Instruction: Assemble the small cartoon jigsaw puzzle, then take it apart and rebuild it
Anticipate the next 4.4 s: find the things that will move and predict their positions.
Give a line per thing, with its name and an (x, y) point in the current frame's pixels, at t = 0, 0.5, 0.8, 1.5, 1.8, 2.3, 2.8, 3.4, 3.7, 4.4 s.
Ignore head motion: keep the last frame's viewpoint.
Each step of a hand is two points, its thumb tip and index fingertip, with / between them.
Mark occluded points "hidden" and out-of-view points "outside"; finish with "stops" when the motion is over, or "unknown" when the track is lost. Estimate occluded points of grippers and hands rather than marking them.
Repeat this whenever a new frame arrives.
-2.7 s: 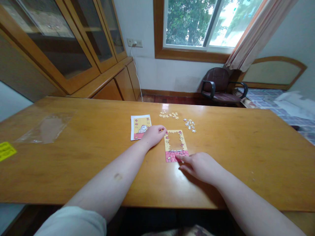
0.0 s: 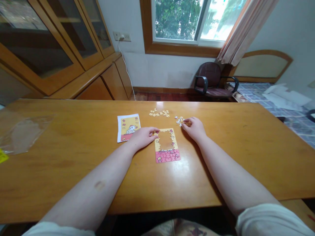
partly assembled yellow and pink jigsaw puzzle: (167, 145) (167, 145) (167, 145) (167, 145) (167, 145) (167, 145) (167, 145) (167, 146) (165, 143) (164, 137)
small white patterned jigsaw piece: hidden hidden (181, 126) (178, 131) (179, 131) (168, 148) (165, 148) (164, 139) stops
left hand: (158, 135)/(158, 132) (158, 135)/(159, 132) (158, 136)/(159, 132) (158, 136)/(159, 132) (158, 135)/(159, 132) (158, 136)/(159, 132) (158, 136)/(159, 132) (159, 144)/(160, 131) (158, 139)/(158, 130) (161, 144)/(158, 125)
right hand: (184, 123)/(184, 123) (177, 126)/(176, 126) (177, 126)/(177, 126) (178, 131)/(178, 130) (179, 134)/(180, 132) (170, 148)/(168, 149) (168, 147)/(165, 149) (171, 147)/(171, 148) (172, 140)/(171, 135) (169, 142)/(166, 129)

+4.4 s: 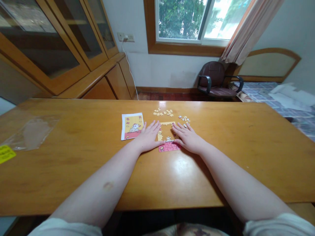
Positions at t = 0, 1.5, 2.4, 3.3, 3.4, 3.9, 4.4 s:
left hand: (165, 143)/(162, 124) (164, 138)/(161, 122) stops
right hand: (174, 141)/(170, 128) (177, 128)/(179, 118) (182, 125)/(180, 125) (199, 121)/(194, 121) (198, 122)/(193, 123) (193, 124)/(193, 125) (195, 126)/(195, 126)

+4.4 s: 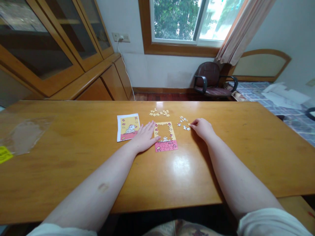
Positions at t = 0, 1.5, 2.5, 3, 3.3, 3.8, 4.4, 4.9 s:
small white patterned jigsaw piece: (189, 125) (163, 140) stops
left hand: (160, 137)/(156, 123) (162, 148)/(157, 125) (162, 147)/(158, 125) unknown
right hand: (191, 125)/(191, 126) (165, 143)/(166, 143) (157, 152)/(162, 139) (156, 152)/(162, 141) (156, 150)/(163, 141) (158, 146)/(163, 143) (190, 121)/(187, 120) (187, 122)/(183, 120)

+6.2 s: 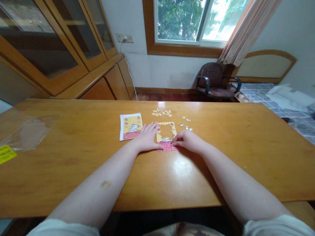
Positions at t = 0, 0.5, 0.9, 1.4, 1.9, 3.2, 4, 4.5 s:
right hand: (174, 144)/(173, 145) (175, 152)/(177, 146) (171, 155)/(175, 144) (169, 152)/(173, 140) (167, 150)/(172, 140) (168, 148)/(174, 136) (175, 136)/(176, 135) (185, 125)/(181, 123)

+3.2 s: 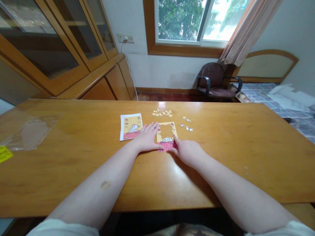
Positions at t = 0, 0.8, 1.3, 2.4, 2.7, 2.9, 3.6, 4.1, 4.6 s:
small white patterned jigsaw piece: (188, 128) (188, 128) (188, 128) (188, 128) (188, 128) (188, 128) (188, 128) (174, 135) (168, 139)
right hand: (169, 148)/(174, 136) (175, 136)/(176, 135) (185, 125)/(181, 123) (189, 123)/(186, 121) (195, 123)/(190, 120) (196, 123)/(191, 122) (187, 128)/(188, 128) (177, 134)/(175, 135) (169, 141)/(169, 139)

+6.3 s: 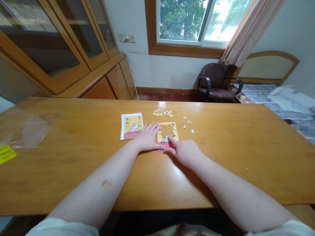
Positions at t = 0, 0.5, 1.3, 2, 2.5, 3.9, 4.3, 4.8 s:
small white jigsaw piece with dark lines: (192, 130) (192, 130) (192, 130) (190, 132) (178, 135) (175, 141) stops
right hand: (164, 149)/(169, 137) (164, 147)/(168, 135) (197, 129)/(197, 130) (192, 132)/(192, 132) (180, 137)/(178, 136) (177, 142)/(178, 146) (176, 144)/(174, 143) (176, 145)/(178, 148)

